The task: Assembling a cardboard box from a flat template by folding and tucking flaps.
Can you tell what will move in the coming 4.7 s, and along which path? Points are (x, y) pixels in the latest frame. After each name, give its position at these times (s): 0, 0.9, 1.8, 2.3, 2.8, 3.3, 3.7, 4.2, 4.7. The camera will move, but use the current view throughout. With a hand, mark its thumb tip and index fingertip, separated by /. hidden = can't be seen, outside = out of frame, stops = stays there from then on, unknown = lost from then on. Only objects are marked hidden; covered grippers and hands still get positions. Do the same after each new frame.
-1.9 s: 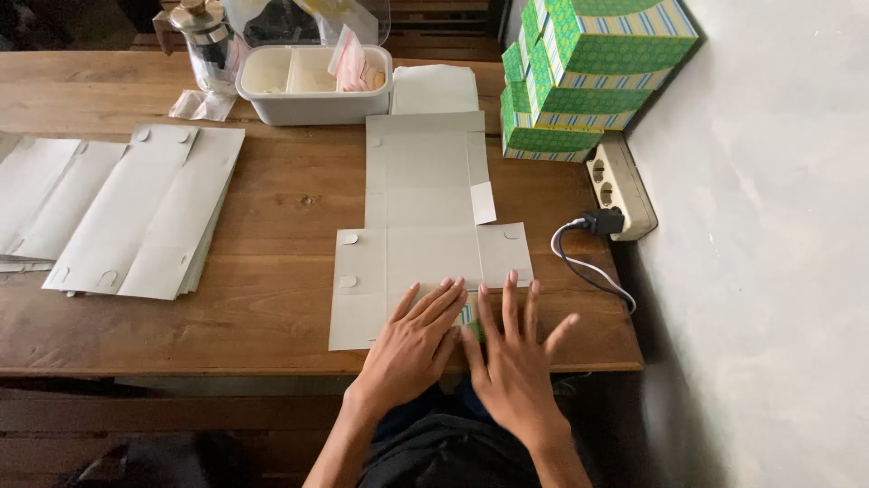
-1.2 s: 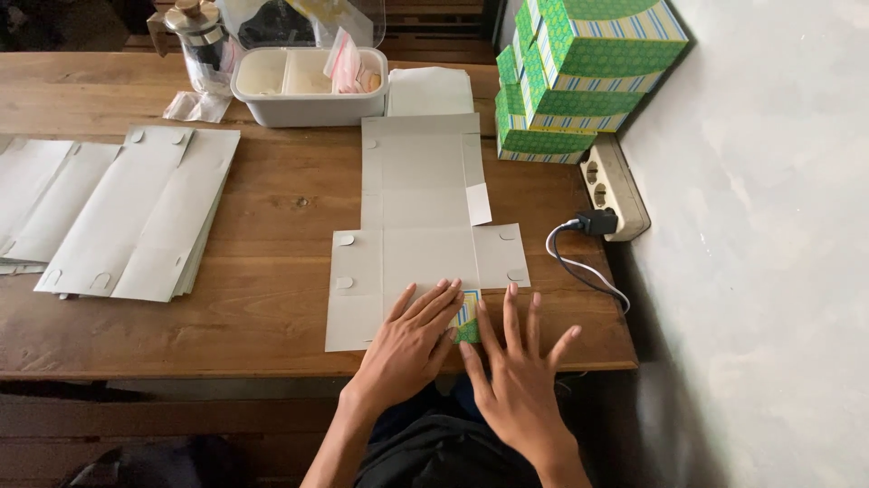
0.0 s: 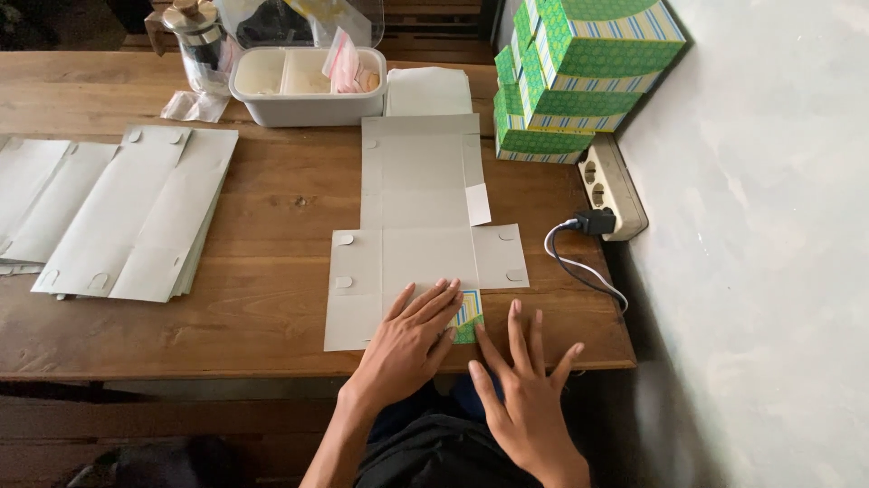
left hand: (457, 332)/(464, 295) (454, 332)/(463, 298) (456, 334)/(468, 299) (459, 335)/(467, 297) (377, 322)/(372, 291) (372, 347)/(329, 302) (422, 362)/(410, 326) (406, 360)/(398, 328) (412, 315)/(396, 278)
right hand: (474, 366)/(474, 326) (467, 358)/(474, 311) (463, 326)/(469, 286) (458, 380)/(472, 333) (422, 345)/(445, 293) (420, 334)/(442, 284) (444, 335)/(436, 285) (420, 342)/(423, 299) (421, 343)/(422, 298)

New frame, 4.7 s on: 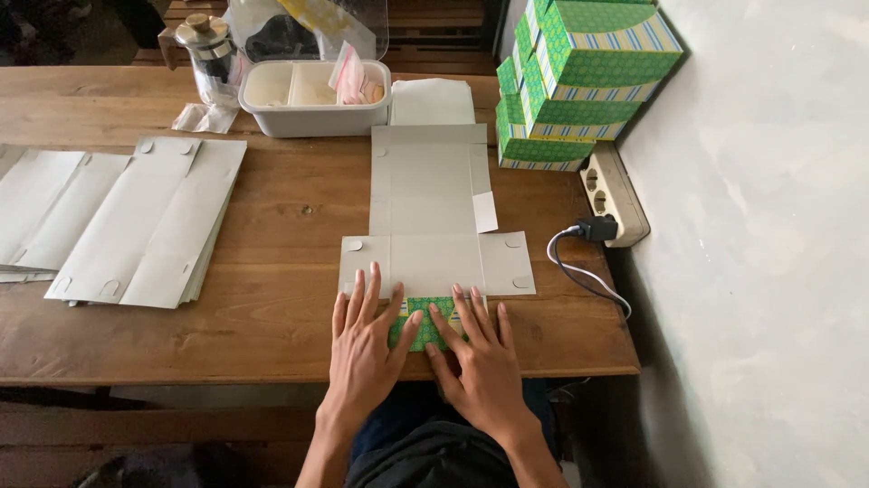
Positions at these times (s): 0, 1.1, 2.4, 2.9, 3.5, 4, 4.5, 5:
green patterned cardboard box template: (433, 243) (432, 243) (437, 241) (438, 241) (427, 251) (429, 275) (417, 267) (419, 261)
left hand: (419, 321)/(403, 284) (414, 347)/(399, 307) (422, 361)/(397, 314) (420, 342)/(394, 297) (389, 353)/(403, 305) (360, 373)/(401, 306) (358, 328)/(337, 327) (405, 331)/(383, 306)
right hand: (428, 348)/(428, 304) (426, 347)/(428, 304) (427, 347)/(428, 304) (426, 346)/(428, 303) (459, 349)/(440, 303) (540, 360)/(517, 334) (513, 336)/(519, 329) (478, 342)/(484, 313)

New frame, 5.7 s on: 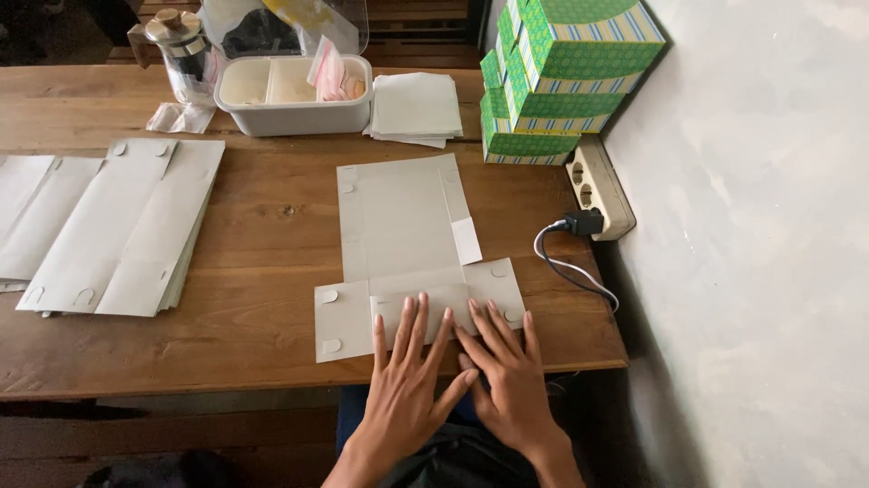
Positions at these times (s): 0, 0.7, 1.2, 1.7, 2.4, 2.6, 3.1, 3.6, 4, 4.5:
left hand: (474, 374)/(453, 310) (456, 369)/(454, 318) (457, 370)/(457, 317) (457, 369)/(459, 318) (456, 369)/(456, 315) (458, 369)/(455, 317) (455, 369)/(456, 314) (453, 369)/(447, 312) (449, 369)/(409, 302) (415, 392)/(382, 332)
right hand: (462, 362)/(453, 320) (455, 326)/(460, 283) (459, 360)/(463, 312) (460, 359)/(466, 314) (450, 347)/(458, 301) (475, 368)/(460, 334) (441, 342)/(457, 296) (432, 350)/(449, 306) (402, 358)/(392, 308) (404, 364)/(400, 322)

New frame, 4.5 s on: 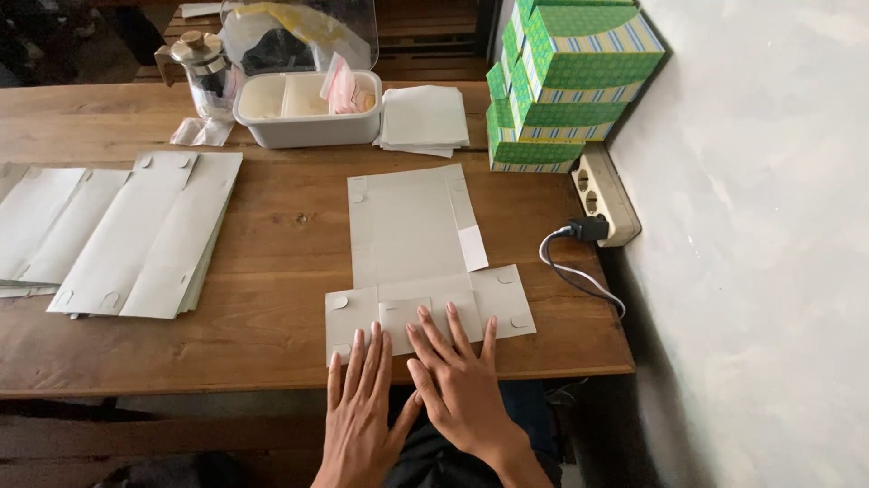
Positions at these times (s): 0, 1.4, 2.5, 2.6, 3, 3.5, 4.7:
green patterned cardboard box template: (420, 268) (418, 269) (418, 276) (418, 276) (415, 278) (416, 273) (422, 286)
left hand: (420, 394)/(388, 334) (412, 381)/(395, 325) (406, 352)/(396, 306) (408, 351)/(398, 305) (416, 400)/(402, 349) (403, 358)/(379, 299) (370, 368)/(383, 322)
right hand: (409, 365)/(406, 325) (409, 368)/(406, 324) (410, 369)/(407, 330) (409, 368)/(406, 328) (413, 372)/(406, 332) (453, 346)/(466, 299) (513, 323)/(516, 306)

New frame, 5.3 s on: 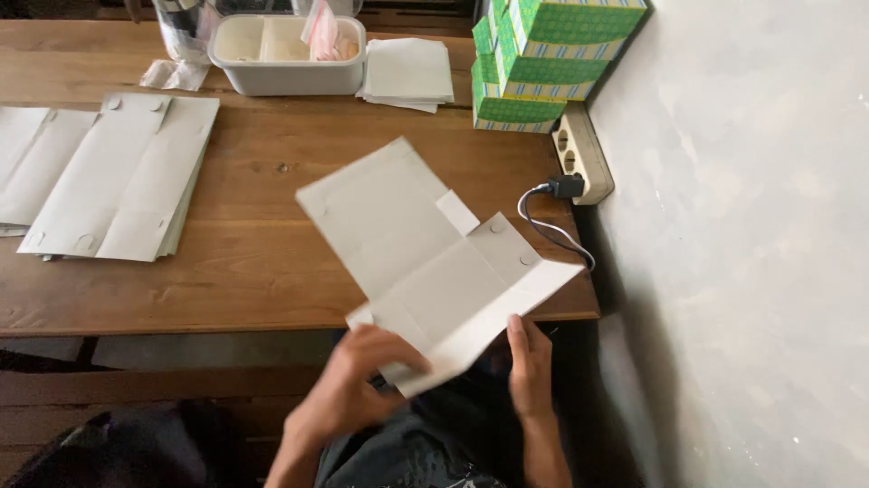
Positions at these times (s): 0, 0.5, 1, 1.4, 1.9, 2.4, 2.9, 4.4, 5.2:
green patterned cardboard box template: (428, 267) (432, 277) (461, 243) (402, 252) (398, 260) (393, 256) (395, 257) (394, 259) (388, 253)
left hand: (400, 390)/(425, 375) (389, 318)/(389, 285) (431, 303)/(435, 257) (419, 257)/(424, 235) (389, 256)/(392, 211) (429, 276)/(415, 225) (440, 288)/(415, 224) (443, 288)/(416, 231) (441, 279)/(409, 226)
right hand: (515, 318)/(492, 325) (552, 271)/(542, 274) (541, 170)/(532, 166) (424, 197)/(428, 229) (416, 270)/(416, 248) (444, 310)/(447, 268) (448, 310)/(452, 268) (444, 282)/(449, 246) (440, 281)/(447, 250)

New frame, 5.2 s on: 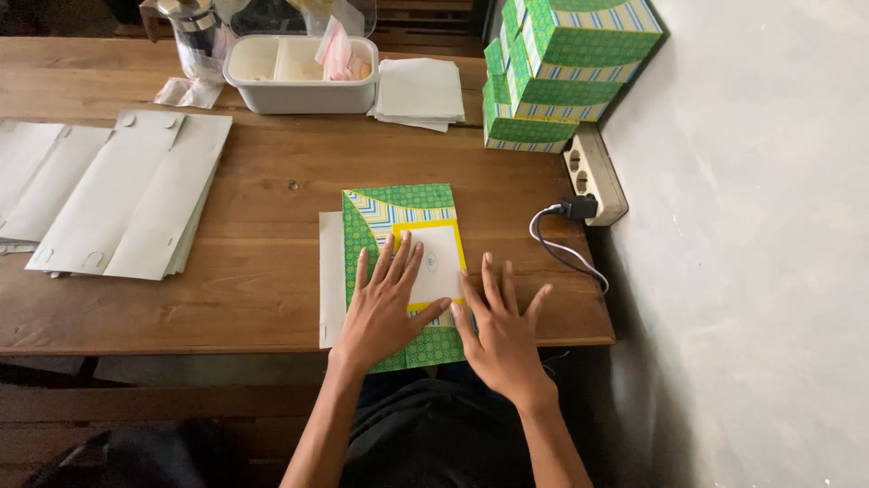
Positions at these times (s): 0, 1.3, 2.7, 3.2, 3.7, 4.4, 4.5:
left hand: (453, 304)/(421, 248) (445, 303)/(421, 237) (443, 303)/(417, 238) (445, 303)/(420, 243) (362, 248)/(354, 225) (362, 221)/(350, 196) (369, 220)/(346, 195)
right hand: (453, 306)/(459, 274) (446, 336)/(454, 292) (449, 337)/(454, 291) (435, 253)/(448, 226) (439, 278)/(447, 247) (449, 321)/(446, 291) (450, 321)/(447, 291)

